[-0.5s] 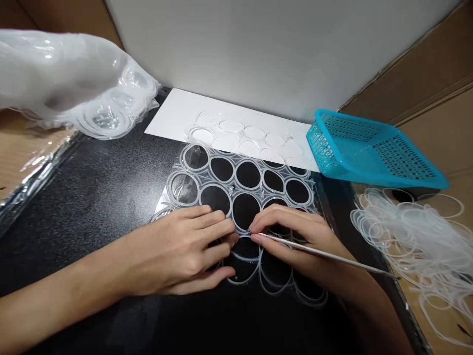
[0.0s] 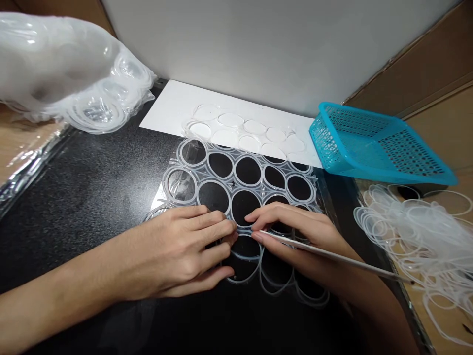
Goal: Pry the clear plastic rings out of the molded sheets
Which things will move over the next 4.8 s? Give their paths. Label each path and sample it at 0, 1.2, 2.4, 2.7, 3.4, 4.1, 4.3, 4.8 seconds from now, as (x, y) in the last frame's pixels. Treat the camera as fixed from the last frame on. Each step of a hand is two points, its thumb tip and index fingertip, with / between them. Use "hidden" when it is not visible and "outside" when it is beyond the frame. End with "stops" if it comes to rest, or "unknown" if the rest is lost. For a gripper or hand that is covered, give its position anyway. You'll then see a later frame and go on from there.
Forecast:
clear molded ring sheet: (246, 198) (236, 194) stops
white pry tool: (333, 256) (280, 253) (270, 277) (286, 249) (269, 240) (268, 248) (268, 255) (234, 287)
clear plastic ring: (246, 208) (246, 208) (246, 208) (246, 208) (246, 208) (246, 208) (246, 208) (209, 195)
left hand: (231, 266)/(237, 244) (201, 254)/(210, 239) (208, 254)/(218, 236) (206, 253)/(214, 234) (204, 246)/(207, 230) (203, 246)/(208, 230) (204, 245)/(209, 231) (201, 253)/(206, 237)
right hand: (259, 231)/(254, 233) (228, 228)/(220, 227) (231, 214)/(223, 227) (224, 217)/(222, 222) (214, 219)/(212, 225) (215, 220)/(210, 225) (215, 220)/(212, 226) (217, 211)/(208, 225)

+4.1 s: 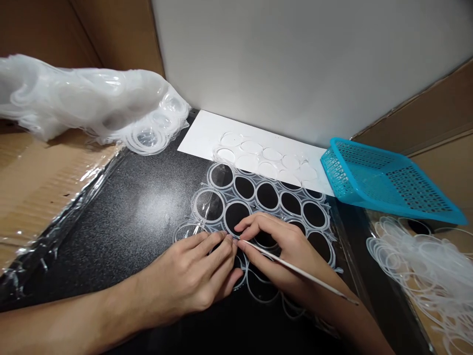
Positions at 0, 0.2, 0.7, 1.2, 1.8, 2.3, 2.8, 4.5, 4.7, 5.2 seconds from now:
white pry tool: (297, 271) (297, 278) (266, 305) (360, 191) (377, 286) (355, 264) (350, 263) outside outside outside
clear plastic ring: (237, 217) (237, 217) (238, 216) (312, 173) (290, 294) (265, 263) (263, 264) hidden hidden hidden
left hand: (240, 264)/(241, 249) (240, 263)/(241, 250) (238, 269)/(238, 255) (232, 272)/(246, 253) (261, 275)/(271, 254) (236, 209)/(277, 250) (228, 195)/(276, 247) (206, 247)/(212, 242) (196, 268)/(201, 259) (211, 305)/(204, 300)
right hand: (245, 241)/(242, 245) (246, 240)/(244, 246) (247, 232)/(238, 244) (327, 163)/(321, 166) (300, 275)/(305, 274) (296, 247)/(296, 251) (296, 243)/(299, 250) outside/(471, 348) (371, 315)/(351, 290) (329, 327)/(329, 329)

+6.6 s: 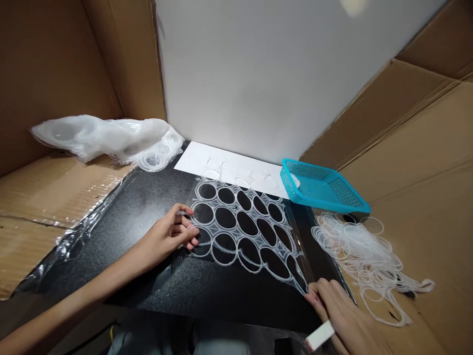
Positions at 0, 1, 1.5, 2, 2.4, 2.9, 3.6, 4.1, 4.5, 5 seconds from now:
white pry tool: (325, 332) (233, 229) (229, 238) (227, 220) (278, 184) (273, 212) (279, 213) (281, 213) (281, 213) (272, 222)
clear plastic ring: (203, 214) (203, 214) (203, 214) (204, 214) (255, 181) (235, 219) (238, 224) stops
left hand: (200, 227)/(192, 216) (197, 228)/(192, 232) (196, 228)/(194, 233) (196, 227)/(191, 228) (197, 227)/(194, 219) (230, 218)/(230, 203) (224, 188)/(243, 217) (219, 186)/(244, 214) stops
right hand: (311, 295)/(312, 302) (203, 226)/(203, 229) (202, 228)/(198, 230) (213, 204)/(205, 204) (248, 171)/(252, 167) (245, 215)/(241, 208) (255, 211)/(253, 205) (256, 210)/(255, 205) (258, 206)/(255, 210) (253, 205)/(244, 215)

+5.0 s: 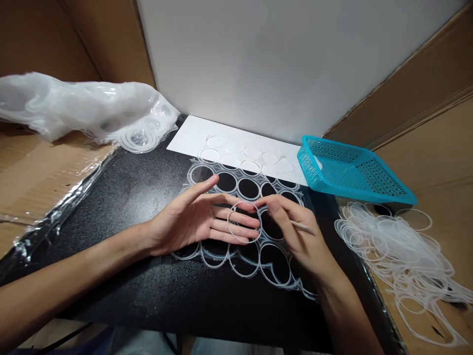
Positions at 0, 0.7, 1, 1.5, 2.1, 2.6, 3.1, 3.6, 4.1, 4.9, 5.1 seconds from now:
white pry tool: (294, 223) (297, 227) (301, 217) (350, 168) (347, 151) (364, 224) (348, 227) (346, 228) (350, 228) (346, 229) (348, 234)
clear plastic ring: (244, 223) (246, 224) (249, 222) (317, 178) (338, 161) hidden hidden hidden hidden hidden hidden
left hand: (220, 174)/(255, 209) (221, 176)/(256, 214) (243, 217)/(251, 225) (243, 217)/(235, 224) (236, 222)/(226, 238) (233, 275)/(232, 274) (305, 245)/(303, 226) (301, 241)/(305, 224) (301, 240)/(299, 217) stops
right hand: (267, 198)/(253, 210) (260, 211)/(257, 216) (260, 210)/(262, 216) (327, 162)/(326, 169) (343, 143)/(338, 151) (328, 206)/(317, 213) (307, 214)/(306, 215) stops

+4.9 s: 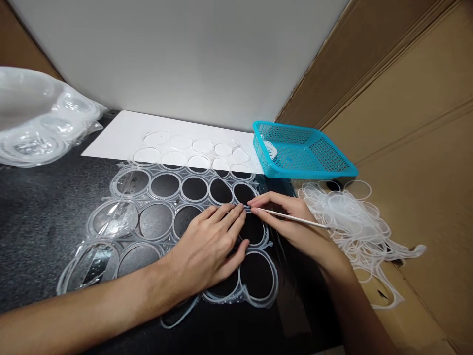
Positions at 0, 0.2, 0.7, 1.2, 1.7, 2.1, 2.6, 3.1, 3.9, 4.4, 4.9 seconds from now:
white pry tool: (290, 217) (291, 222) (281, 233) (277, 218) (317, 180) (355, 165) (312, 191) (308, 192) (309, 193) (310, 196) (330, 118)
clear plastic ring: (245, 194) (245, 194) (245, 194) (243, 193) (262, 166) (307, 143) (243, 212) (245, 205) (247, 206) (245, 211) (277, 128)
left hand: (248, 238)/(249, 210) (249, 239)/(249, 210) (251, 239)/(250, 216) (250, 239)/(248, 216) (249, 240)/(248, 219) (249, 241)/(248, 221) (248, 210)/(247, 192) (217, 170)/(257, 201) (212, 166)/(257, 205) (215, 167)/(257, 209) (254, 217)/(238, 239)
right hand: (253, 207)/(251, 209) (255, 210)/(251, 211) (255, 212)/(246, 216) (256, 199)/(242, 185) (283, 158)/(280, 153) (316, 139)/(317, 135) (264, 196)/(258, 188) (265, 189)/(262, 183) (267, 190)/(262, 184) (262, 195)/(260, 189) (288, 113)/(287, 118)

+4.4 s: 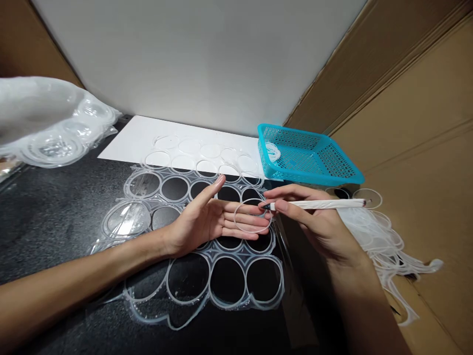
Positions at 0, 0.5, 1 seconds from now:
white pry tool: (319, 204) (340, 126) (295, 131)
clear plastic ring: (253, 216) (286, 132) (273, 142)
left hand: (225, 173)/(265, 215) (263, 223)/(246, 245) (211, 163)/(263, 205)
right hand: (271, 201)/(268, 195) (297, 121)/(295, 125) (279, 117)/(276, 143)

